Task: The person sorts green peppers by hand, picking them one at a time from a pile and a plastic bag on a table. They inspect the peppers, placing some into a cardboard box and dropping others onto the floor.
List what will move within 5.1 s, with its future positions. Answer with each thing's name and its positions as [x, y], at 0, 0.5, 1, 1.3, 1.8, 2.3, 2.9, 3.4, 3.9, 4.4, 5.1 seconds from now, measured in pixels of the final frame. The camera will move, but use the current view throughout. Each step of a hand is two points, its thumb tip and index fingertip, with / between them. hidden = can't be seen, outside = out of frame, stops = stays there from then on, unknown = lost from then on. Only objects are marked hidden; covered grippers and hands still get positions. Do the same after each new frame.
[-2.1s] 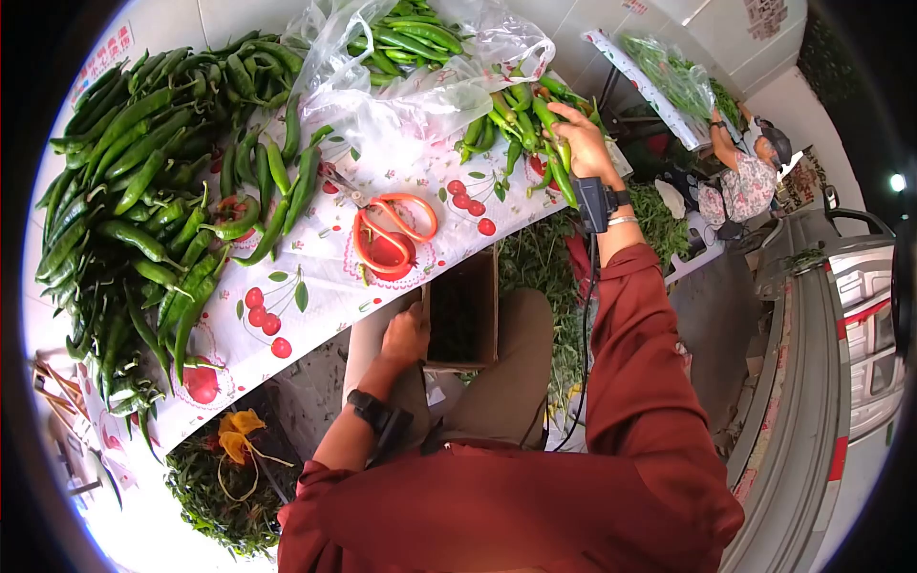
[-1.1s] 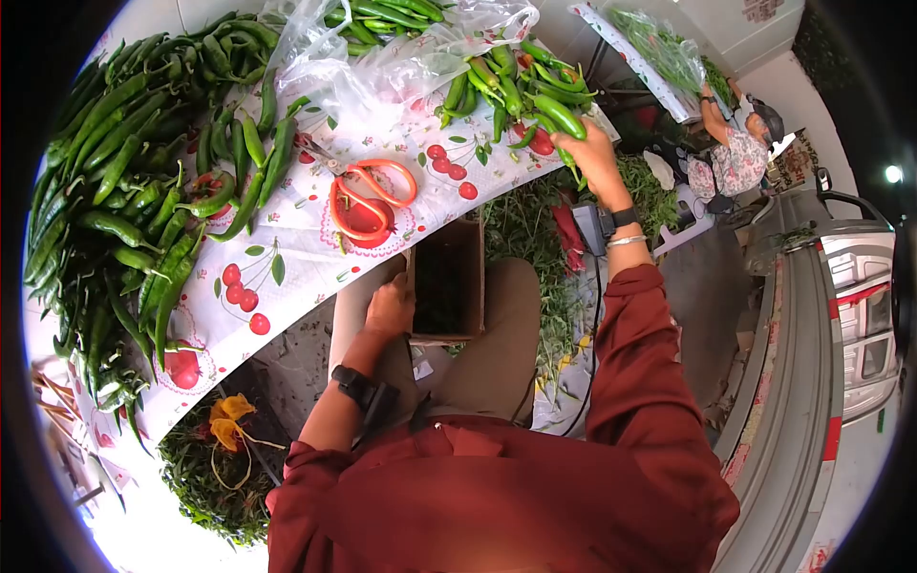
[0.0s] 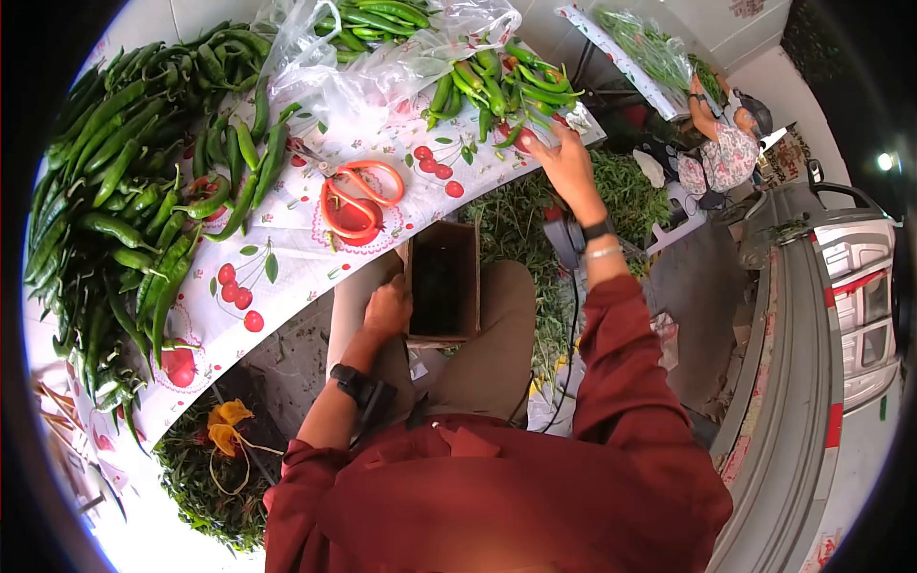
small slim green pepper: [512, 135] [522, 124] [521, 179] hidden hidden hidden hidden hidden hidden hidden hidden
pair of curved green peppers: [550, 96] [550, 96] [550, 96] [550, 96] [542, 95] [537, 96] [555, 99] [540, 189] hidden hidden hidden
right hand: [529, 139]/[552, 127] [512, 135]/[527, 133] [525, 182]/[516, 179] [542, 169]/[538, 164] [553, 113]/[550, 89] [542, 116]/[540, 90] [547, 124]/[546, 107] [538, 220]/[532, 191] [525, 209]/[516, 203] [572, 97]/[593, 91] [562, 97]/[563, 100]

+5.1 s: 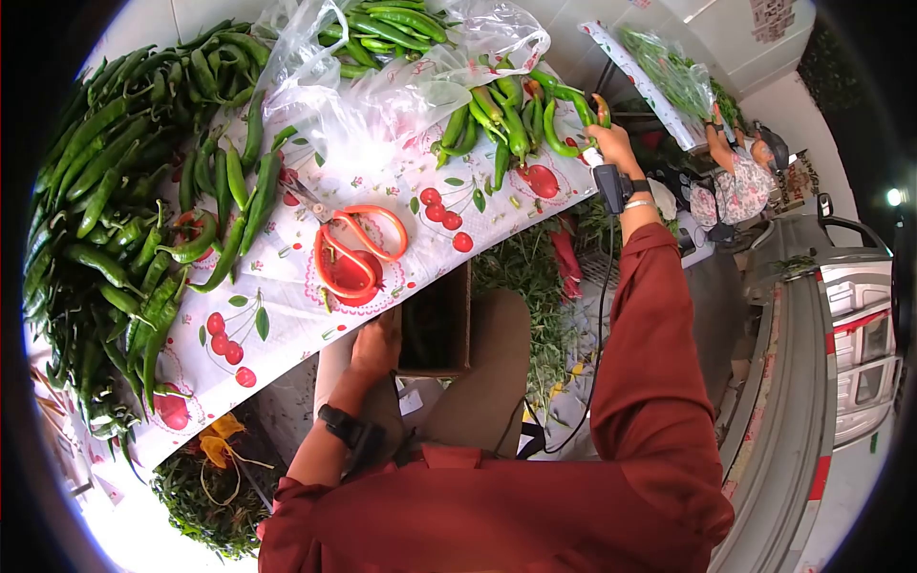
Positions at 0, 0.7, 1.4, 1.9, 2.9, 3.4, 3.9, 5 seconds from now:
bunch of green and reddish peppers: [585, 109] [612, 129] [619, 152] [613, 163] [566, 270] [445, 338] hidden hidden
curved light green pepper: [553, 133] [553, 133] [553, 133] [553, 133] [553, 133] [553, 133] [553, 133] [621, 180]
right hand: [584, 131]/[585, 133] [620, 136]/[612, 129] [630, 174]/[622, 157] [631, 196]/[624, 173] [607, 301]/[597, 272] [499, 313]/[495, 289] [605, 255]/[611, 240] [631, 188]/[612, 181]

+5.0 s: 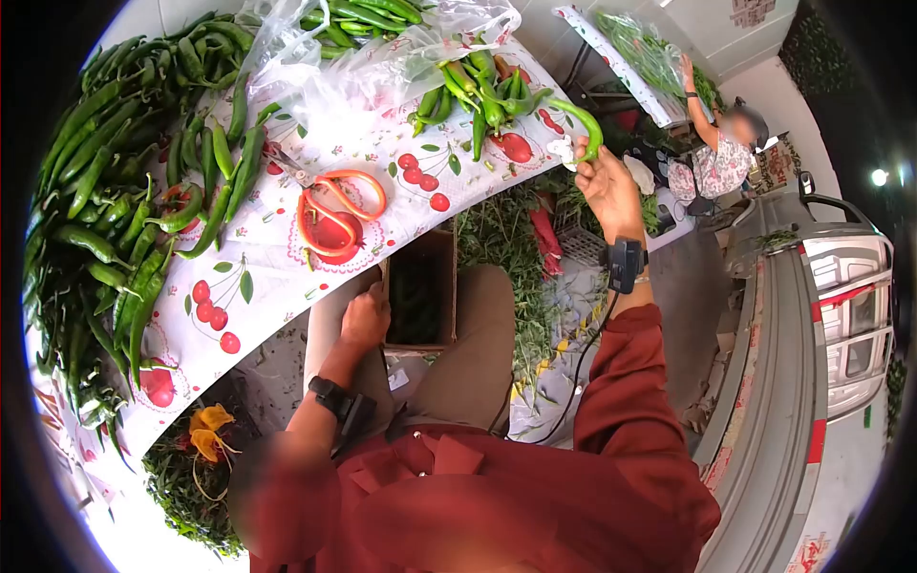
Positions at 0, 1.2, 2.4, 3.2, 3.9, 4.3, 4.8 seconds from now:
long curved green pepper: hidden hidden [514, 92] [558, 123] [492, 242] [460, 300] hidden
right hand: [602, 149]/[583, 143] [539, 107]/[535, 95] [539, 170]/[535, 163] [573, 143]/[577, 127] [525, 264]/[513, 244] [493, 318]/[473, 295] [491, 126]/[528, 92]

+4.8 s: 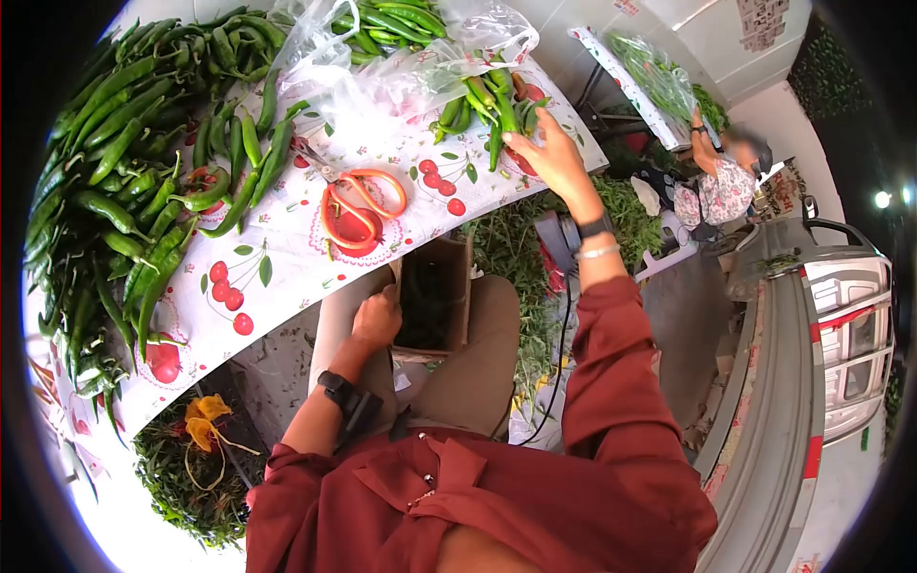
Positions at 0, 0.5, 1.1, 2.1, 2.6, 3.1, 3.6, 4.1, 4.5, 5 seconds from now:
pair of glossy green peppers: [521, 115] [524, 109] [545, 115] [580, 133] [493, 250] [451, 307] [451, 298] [446, 309] [450, 283] [457, 277]
right hand: [508, 139]/[543, 110] [533, 144]/[541, 130] [557, 138]/[552, 137] [595, 169]/[576, 165] [526, 270]/[513, 269] [484, 315]/[475, 296] [481, 319]/[468, 306] [476, 310]/[467, 300] [491, 291]/[485, 287] [509, 286]/[500, 281]

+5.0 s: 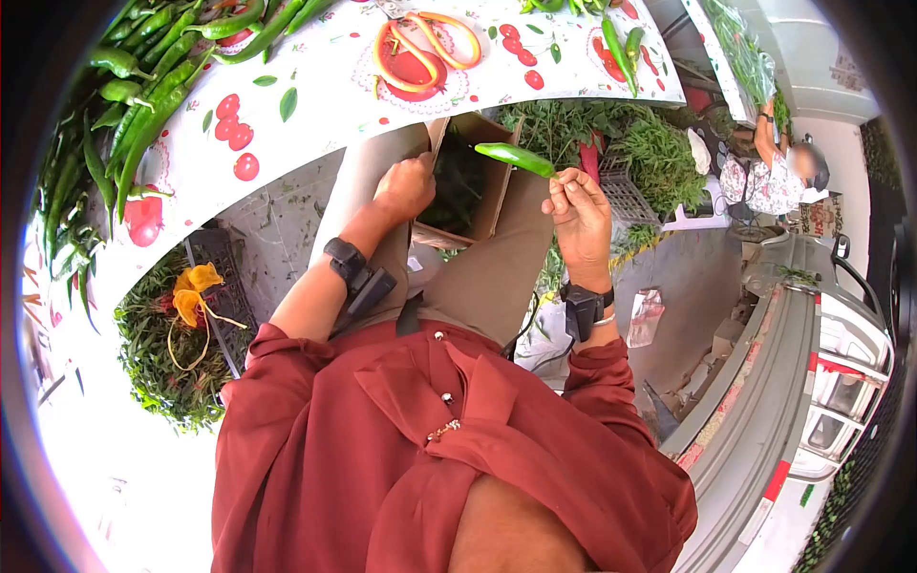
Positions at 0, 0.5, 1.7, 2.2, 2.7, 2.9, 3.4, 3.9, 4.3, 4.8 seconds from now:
pair of pointed green peppers: [623, 49] [623, 49] [672, 70] [673, 83] [674, 92] [671, 94] [599, 144] [551, 186] hidden hidden
right hand: [572, 183]/[564, 175] [563, 184]/[555, 170] [696, 76]/[674, 66] [687, 94]/[675, 82] [686, 101]/[678, 88] [680, 107]/[673, 95] [618, 169]/[600, 155] [564, 203]/[549, 188] [577, 161]/[584, 148] [563, 3]/outside

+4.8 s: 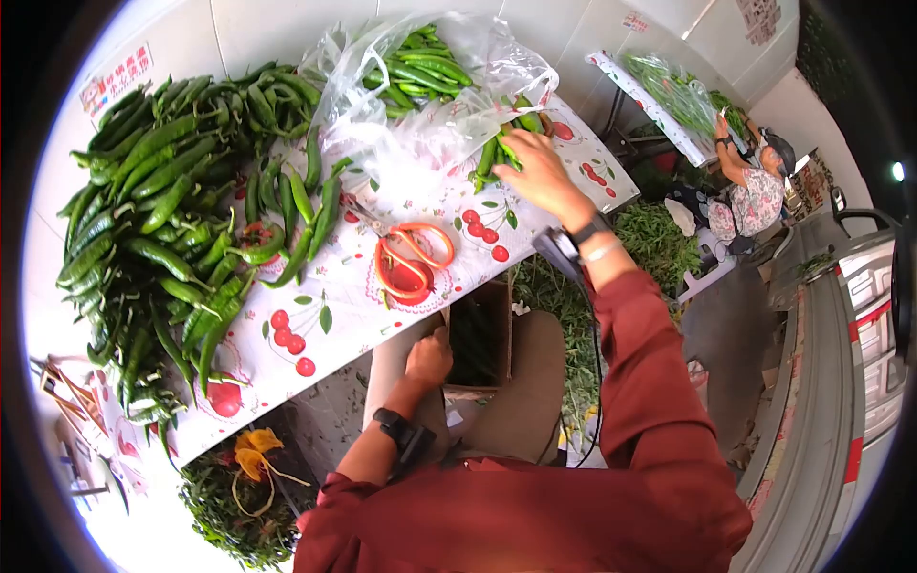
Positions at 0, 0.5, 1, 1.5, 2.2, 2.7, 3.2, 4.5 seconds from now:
right hand: [500, 170]/[505, 137] [452, 141]/[454, 120] [494, 158]/[488, 139] [486, 124]/[489, 99] [449, 133]/[456, 110] [458, 123]/[467, 113] [486, 151]/[476, 135] [501, 165]/[512, 142]

